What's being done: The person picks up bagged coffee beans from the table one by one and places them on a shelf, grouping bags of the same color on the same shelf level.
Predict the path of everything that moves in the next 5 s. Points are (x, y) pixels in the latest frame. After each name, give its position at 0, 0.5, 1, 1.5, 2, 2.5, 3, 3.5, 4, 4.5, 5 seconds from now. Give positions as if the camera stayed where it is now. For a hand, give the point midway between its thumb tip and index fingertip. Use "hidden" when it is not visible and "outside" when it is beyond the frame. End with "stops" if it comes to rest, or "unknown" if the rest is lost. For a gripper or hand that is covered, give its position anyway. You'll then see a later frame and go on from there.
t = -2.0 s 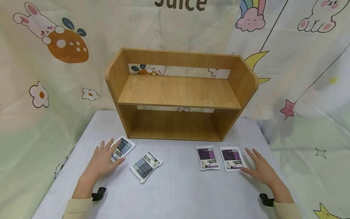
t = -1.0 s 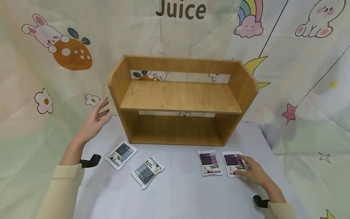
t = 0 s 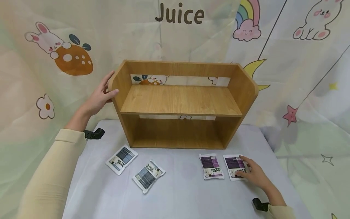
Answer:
purple and white coffee bag: (236, 167) (236, 167) (236, 167) (234, 166) (234, 165) (237, 160) (233, 152) (219, 144) (209, 143) (198, 134) (183, 118)
right hand: (239, 165) (240, 165) (241, 164) (236, 164) (235, 164) (237, 158) (233, 150) (218, 142) (209, 141) (197, 134) (182, 116)

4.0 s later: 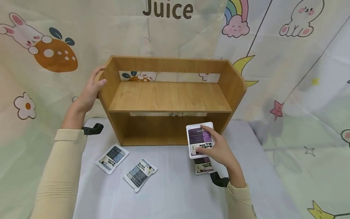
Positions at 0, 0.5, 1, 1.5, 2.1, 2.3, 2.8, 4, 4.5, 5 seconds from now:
purple and white coffee bag: (200, 140) (189, 131) (173, 116) (156, 98) (140, 89) (138, 89) (141, 93) stops
right hand: (199, 138) (187, 131) (172, 113) (156, 93) (139, 84) (137, 84) (139, 87) (142, 92) (144, 91) (153, 95)

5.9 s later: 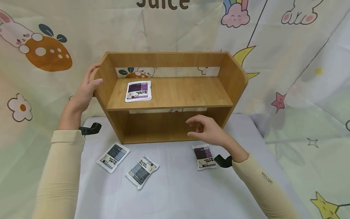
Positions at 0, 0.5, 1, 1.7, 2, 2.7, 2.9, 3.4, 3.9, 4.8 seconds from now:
purple and white coffee bag: (204, 157) (204, 157) (204, 157) (204, 159) (205, 159) (203, 160) (202, 159) (201, 156) (203, 144) (207, 106)
right hand: (189, 130) (200, 148) (205, 154) (205, 157) (205, 156) (202, 156) (201, 156) (200, 153) (201, 140) (205, 101)

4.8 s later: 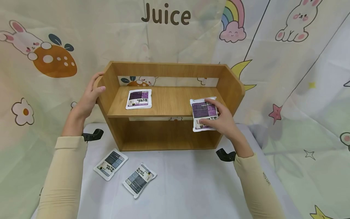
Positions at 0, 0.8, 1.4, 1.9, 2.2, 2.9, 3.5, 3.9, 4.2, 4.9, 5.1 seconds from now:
purple and white coffee bag: (205, 114) (198, 94) (196, 94) (197, 95) (196, 96) stops
right hand: (203, 109) (198, 89) (197, 88) (197, 90) (196, 92) (195, 94) (196, 96) (198, 94) (203, 87) (241, 69) (243, 74)

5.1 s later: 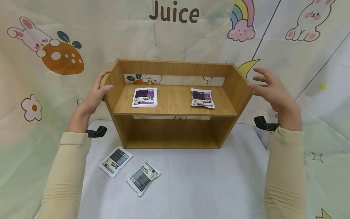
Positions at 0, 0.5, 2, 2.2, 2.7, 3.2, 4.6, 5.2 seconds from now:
grey-blue and white coffee bag: (115, 162) (115, 162) (115, 162) (115, 162) (115, 162) (115, 162) (116, 161) (133, 154)
left hand: (111, 77) (112, 77) (111, 114) (108, 123) (101, 143) (109, 151) (118, 158) (134, 152)
right hand: (252, 74) (244, 87) stops

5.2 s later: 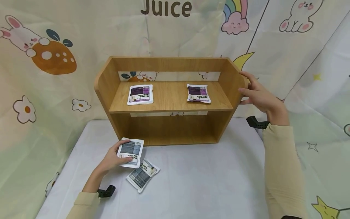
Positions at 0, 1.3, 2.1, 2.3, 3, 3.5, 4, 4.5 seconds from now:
grey-blue and white coffee bag: (130, 153) (147, 130) (147, 127) (147, 128) (147, 130) stops
left hand: (132, 151) (148, 127) (149, 123) (148, 124) (148, 126) (147, 128) (146, 129) (142, 136)

